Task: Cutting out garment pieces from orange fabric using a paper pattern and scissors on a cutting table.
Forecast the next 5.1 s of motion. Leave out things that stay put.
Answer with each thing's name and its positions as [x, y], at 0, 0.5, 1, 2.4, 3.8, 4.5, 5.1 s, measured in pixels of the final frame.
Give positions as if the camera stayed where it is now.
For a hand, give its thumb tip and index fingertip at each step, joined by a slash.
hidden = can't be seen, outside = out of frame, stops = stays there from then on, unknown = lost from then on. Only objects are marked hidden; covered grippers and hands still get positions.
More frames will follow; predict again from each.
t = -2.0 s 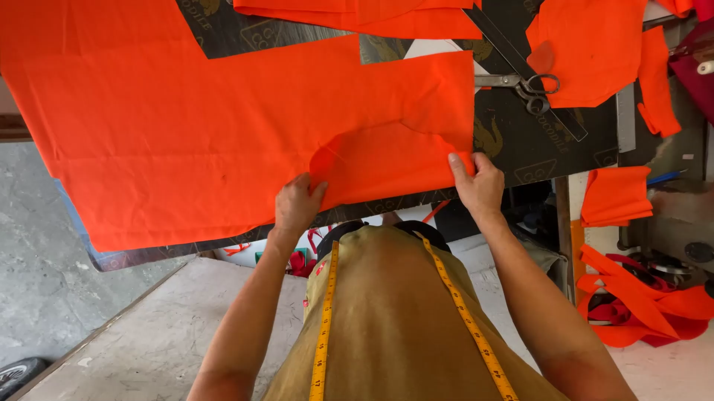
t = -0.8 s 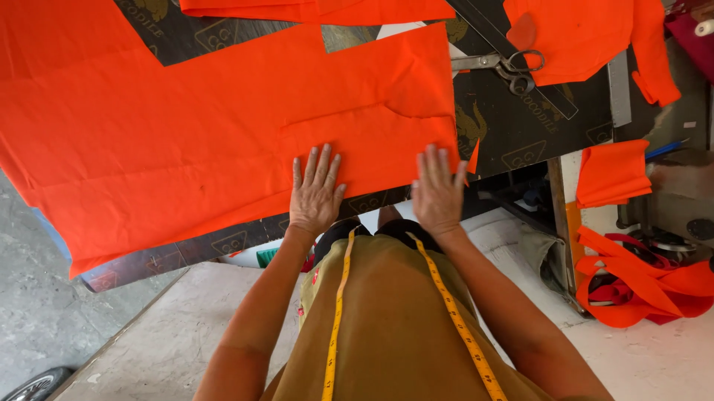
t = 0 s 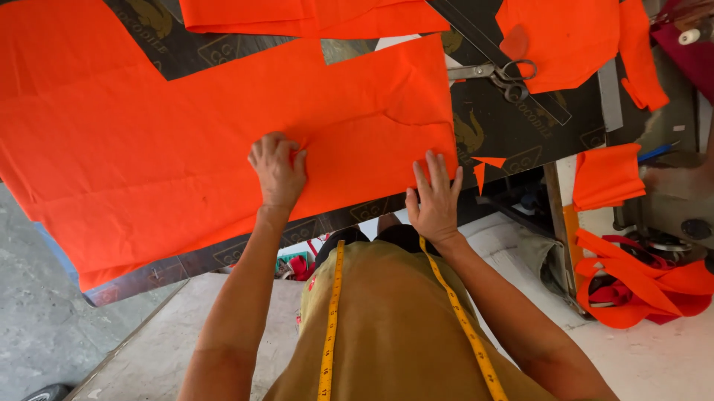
large orange fabric sheet: [223, 150] [218, 138] [223, 129] [156, 184] stops
left hand: [306, 153]/[297, 150] [293, 150]/[288, 147] [295, 126]/[298, 117] [358, 185]/[353, 157] [291, 188]/[282, 152] [316, 194]/[303, 168] [466, 177]/[469, 151]
right hand: [407, 188]/[413, 161] [427, 128]/[435, 125] [376, 160]/[374, 132] [456, 166]/[462, 133] [358, 173]/[352, 143] [473, 96]/[490, 58] outside

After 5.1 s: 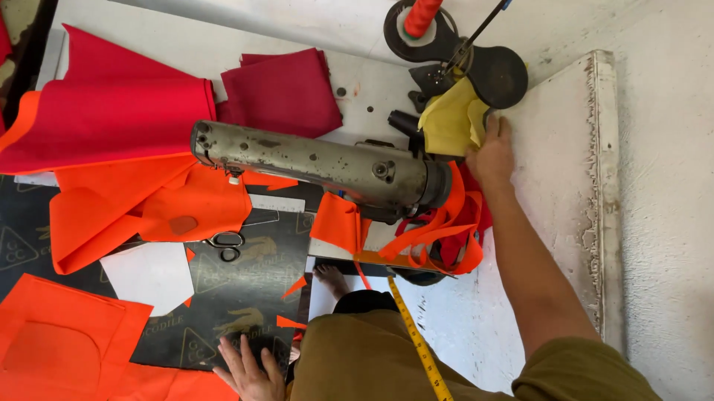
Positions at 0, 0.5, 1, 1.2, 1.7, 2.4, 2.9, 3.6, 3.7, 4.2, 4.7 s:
yellow paper pattern with drawn lines: [452, 120] [522, 193] outside outside outside outside outside outside stops
long metal ruler: hidden hidden hidden hidden hidden hidden [251, 228] [295, 267] [303, 279] [180, 400] outside
left hand: [263, 349]/[243, 338] [261, 363]/[246, 343] outside outside outside outside outside outside outside outside outside
right hand: [470, 147]/[492, 115] [623, 210]/[613, 201] [364, 364]/[344, 334] outside/[229, 385] outside outside [270, 239]/[264, 226] [358, 302]/[357, 296] [371, 329]/[371, 323] [204, 367]/[205, 358] [199, 218]/[197, 214]

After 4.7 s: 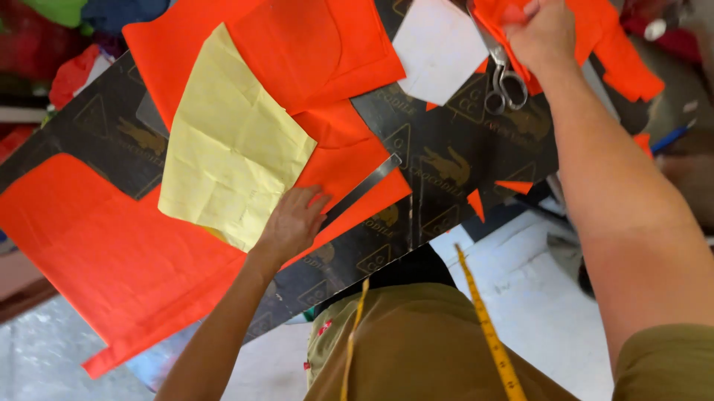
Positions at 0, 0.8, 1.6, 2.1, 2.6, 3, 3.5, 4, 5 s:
long metal ruler: [357, 193] [334, 217] [352, 214] [354, 213] [351, 212] [352, 211] [347, 214] [348, 214] [353, 211]
orange tailor's chalk: [515, 16] [343, 242] [356, 258] [344, 262] [336, 243] [332, 244] [324, 246] [429, 193] [295, 260]
left hand: [324, 214]/[329, 197] [319, 237]/[352, 216] [318, 240]/[367, 212] [317, 239]/[366, 212] [321, 239]/[369, 208] [319, 237]/[370, 210] [319, 237]/[370, 207] [315, 238]/[370, 205] [309, 240]/[372, 206]
right hand: [516, 28]/[525, 22] [340, 239]/[341, 233] [353, 255]/[357, 248] [345, 260]/[343, 256] [328, 245]/[336, 244] [324, 246]/[332, 246] [317, 247]/[317, 252] [424, 197]/[416, 202] [291, 260]/[286, 280]

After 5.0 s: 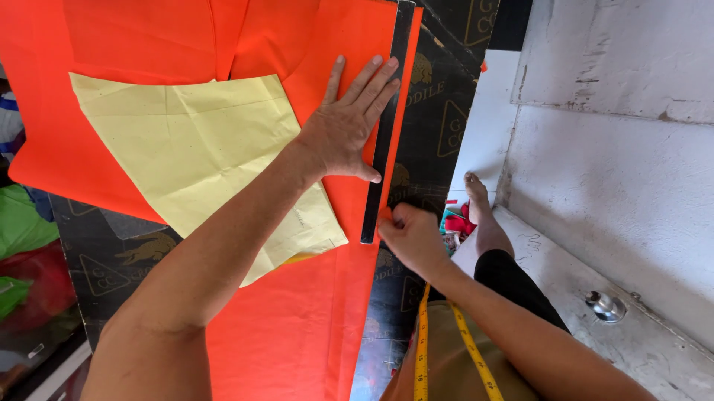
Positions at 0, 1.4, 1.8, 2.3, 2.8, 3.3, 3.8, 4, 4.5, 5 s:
yellow paper pattern with drawn lines: [206, 162] [246, 203] [321, 218] [341, 194] [342, 158] [427, 162] [407, 138] [404, 134] [404, 148] [405, 144]
plain yellow paper pattern: hidden hidden [338, 285] [303, 216] [347, 262] [548, 245] [467, 164] stops
long metal ruler: [387, 123] outside stops
orange tailor's chalk: [386, 216] outside outside stops
left hand: [377, 184]/[400, 81] [273, 224]/[287, 213] [426, 327]/[418, 313] [297, 237]/[272, 273] [370, 302]/[366, 305] [537, 335]/[526, 353] [405, 189]/[376, 234] [404, 198]/[396, 226] [387, 220]/[399, 235] [388, 218]/[397, 235]
right hand: [382, 218]/[398, 238] outside [393, 100]/[381, 40] [329, 68]/[287, 12] [323, 26]/[325, 22] [401, 32]/[401, 29] [432, 37]/[415, 20] [442, 43]/[448, 35] [424, 45]/[461, 42] [428, 40]/[461, 39]

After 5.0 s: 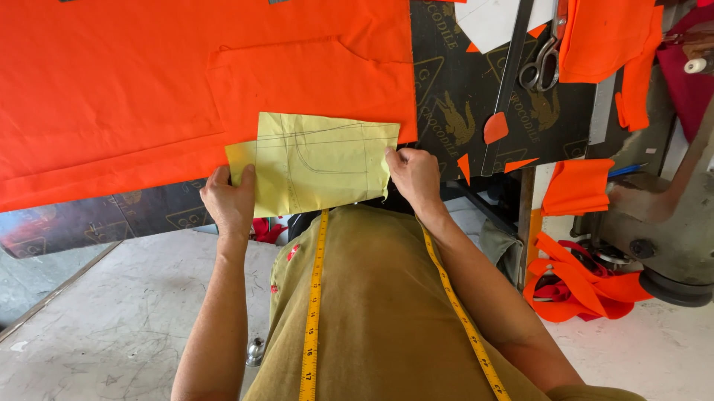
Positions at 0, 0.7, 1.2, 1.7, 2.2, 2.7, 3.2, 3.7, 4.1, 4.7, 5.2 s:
yellow paper pattern with drawn lines: [318, 164] [300, 165] [288, 169] [283, 170] [284, 172] [278, 168] [313, 162] [320, 159] [318, 163] stops
left hand: [250, 171]/[238, 185] [249, 176]/[237, 185] [247, 191]/[240, 196] [238, 178]/[224, 186] [238, 179]/[236, 188] [226, 181]/[217, 170] [327, 148]/[314, 116] [333, 144]/[325, 112] [336, 145]/[329, 113] stops
right hand: [390, 151]/[396, 173] [296, 187]/[275, 165] [300, 185]/[276, 169] [303, 184]/[277, 169] [302, 186]/[278, 170] [302, 186]/[278, 171] [346, 167]/[332, 150] [385, 158]/[389, 176] [389, 162]/[388, 183] [378, 160]/[378, 149] [328, 175]/[335, 135]

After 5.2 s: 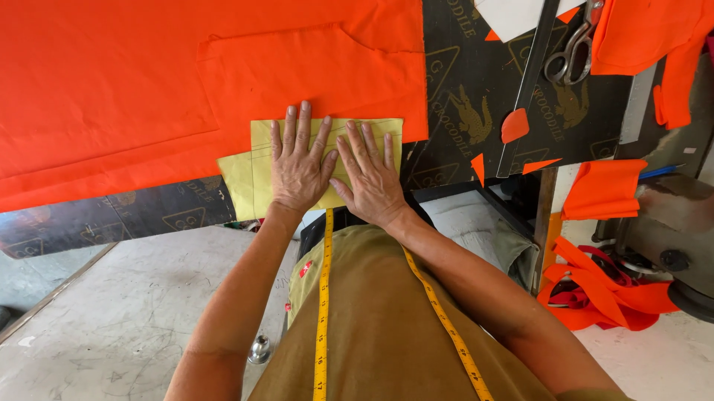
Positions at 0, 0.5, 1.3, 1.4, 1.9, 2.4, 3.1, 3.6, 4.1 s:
yellow paper pattern with drawn lines: [316, 167] [316, 166] [320, 163] [321, 163] [321, 164] [325, 163] [324, 161] [304, 165] [292, 178]
left hand: [339, 150]/[332, 115] [339, 151]/[332, 115] [345, 147]/[339, 114] [346, 147]/[340, 114] [346, 148]/[340, 114] [350, 148]/[344, 115] [352, 149]/[345, 116] [266, 164]/[212, 153] [247, 183]/[249, 188]
right hand: [329, 179]/[336, 136] [330, 179]/[338, 136] [398, 153]/[403, 157] [397, 150]/[402, 151] [395, 157]/[394, 165] [407, 152]/[404, 164] [383, 146]/[381, 144] [303, 182]/[283, 152] [298, 183]/[280, 158]

